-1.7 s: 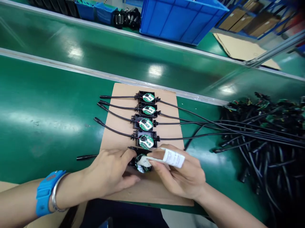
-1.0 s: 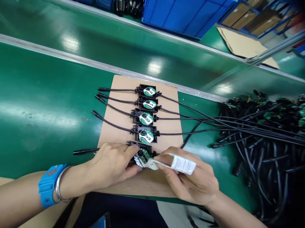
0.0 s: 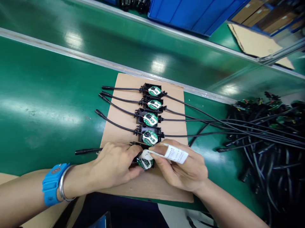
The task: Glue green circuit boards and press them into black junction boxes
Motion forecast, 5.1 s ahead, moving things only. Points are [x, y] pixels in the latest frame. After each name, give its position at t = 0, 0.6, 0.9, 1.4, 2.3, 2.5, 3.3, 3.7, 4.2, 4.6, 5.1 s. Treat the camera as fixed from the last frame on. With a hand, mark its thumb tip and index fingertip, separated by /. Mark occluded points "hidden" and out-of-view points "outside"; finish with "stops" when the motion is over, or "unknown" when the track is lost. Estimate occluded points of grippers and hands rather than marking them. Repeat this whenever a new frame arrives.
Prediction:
white glue tube: [170, 153] [174, 175] [205, 153] [226, 76] [205, 94] stops
junction box with wired circuit board: [145, 160] [144, 160] [145, 159] [146, 159] [144, 158] [146, 159] [143, 153] [140, 151] [141, 152] [146, 159] [145, 158]
left hand: [139, 165]/[137, 154] [139, 166]/[140, 153] [138, 166]/[141, 151] [133, 155]/[137, 148] [121, 151]/[130, 147] [126, 151]/[129, 152] [130, 150]/[131, 151] [124, 146]/[132, 145] [125, 149]/[127, 151] [138, 170]/[146, 167] [135, 168]/[145, 167]
right hand: [155, 153]/[152, 150] [169, 171]/[159, 165] [190, 152]/[189, 152] [220, 84]/[217, 86] [191, 153]/[184, 149] [170, 160]/[168, 160] [156, 172]/[149, 162] [149, 170]/[141, 152] [154, 172]/[146, 156] [167, 180]/[167, 185] [164, 167]/[163, 176]

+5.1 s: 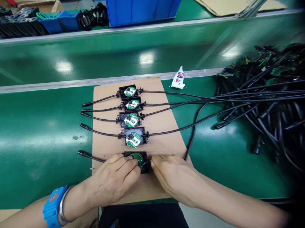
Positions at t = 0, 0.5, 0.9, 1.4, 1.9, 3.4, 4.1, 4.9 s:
junction box with wired circuit board: [134, 138] [134, 138] [135, 138] [135, 135] [134, 134] [138, 134] [141, 134] [136, 136]
left hand: [127, 174]/[139, 169] [132, 179]/[144, 166] [115, 139]/[117, 139] [121, 137]/[121, 138] [119, 136]/[124, 136] [130, 147]/[145, 136] [132, 149]/[144, 134] [118, 120]/[117, 123]
right hand: [158, 165]/[160, 174] [156, 157]/[157, 159] [161, 138]/[156, 139] [156, 140]/[154, 145] [145, 140]/[137, 137] [155, 135]/[155, 140] [154, 130]/[148, 136] [145, 119]/[151, 126]

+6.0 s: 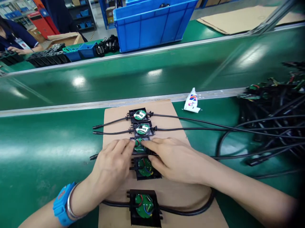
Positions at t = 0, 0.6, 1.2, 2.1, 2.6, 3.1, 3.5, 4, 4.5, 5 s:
left hand: [127, 149]/[135, 142] [134, 154]/[142, 153] [137, 154]/[147, 149] [131, 128]/[131, 129] [130, 131]/[131, 131] [128, 131]/[131, 134] [126, 131]/[129, 134] [128, 136]/[138, 130] [135, 135]/[142, 135] [136, 136]/[149, 131]
right hand: [152, 155]/[147, 149] [156, 143]/[161, 153] [162, 144]/[160, 146] [156, 129]/[160, 134] [152, 128]/[148, 130] [152, 133]/[145, 133] [151, 135]/[145, 132] [159, 138]/[150, 131] [156, 128]/[155, 132] [157, 129]/[155, 129]

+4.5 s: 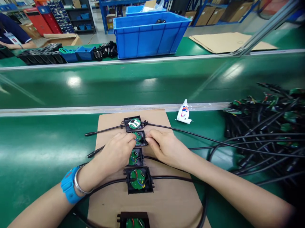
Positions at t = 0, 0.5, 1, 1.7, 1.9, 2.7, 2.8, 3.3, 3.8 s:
left hand: [129, 145]/[136, 145] [129, 145]/[142, 141] [130, 146]/[141, 141] [121, 130]/[130, 123] [118, 125]/[119, 124] [122, 124]/[121, 125] [122, 124]/[122, 125] [118, 128]/[120, 129] [124, 127]/[129, 124]
right hand: [150, 138]/[149, 142] [151, 138]/[149, 139] [151, 136]/[146, 138] [151, 125]/[146, 125] [151, 123]/[149, 121] [139, 121]/[135, 121] [138, 122]/[136, 125] [138, 129]/[134, 130] [143, 132]/[135, 129]

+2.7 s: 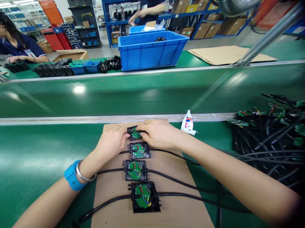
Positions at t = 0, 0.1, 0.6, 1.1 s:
left hand: [126, 134]/[125, 135] [126, 134]/[126, 135] [122, 138]/[124, 140] [128, 138]/[133, 134]
right hand: [143, 131]/[139, 131] [142, 133]/[140, 136] [142, 140]/[138, 140] [147, 144]/[139, 140]

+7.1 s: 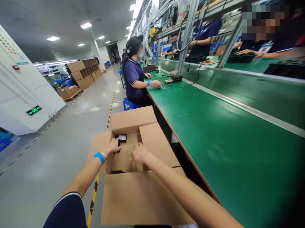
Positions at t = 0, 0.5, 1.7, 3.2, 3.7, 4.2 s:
black plastic housing: [122, 138] [133, 145] [130, 142] [129, 142] [157, 139] [234, 132]
stack of black plastic housings: hidden hidden [146, 153] hidden [138, 154] outside
left hand: [120, 145]/[119, 141] [133, 146]/[132, 142] [129, 142]/[127, 140] [128, 139]/[126, 136] unknown
right hand: [128, 148]/[128, 142] [159, 148]/[162, 144] [143, 151]/[144, 150] unknown

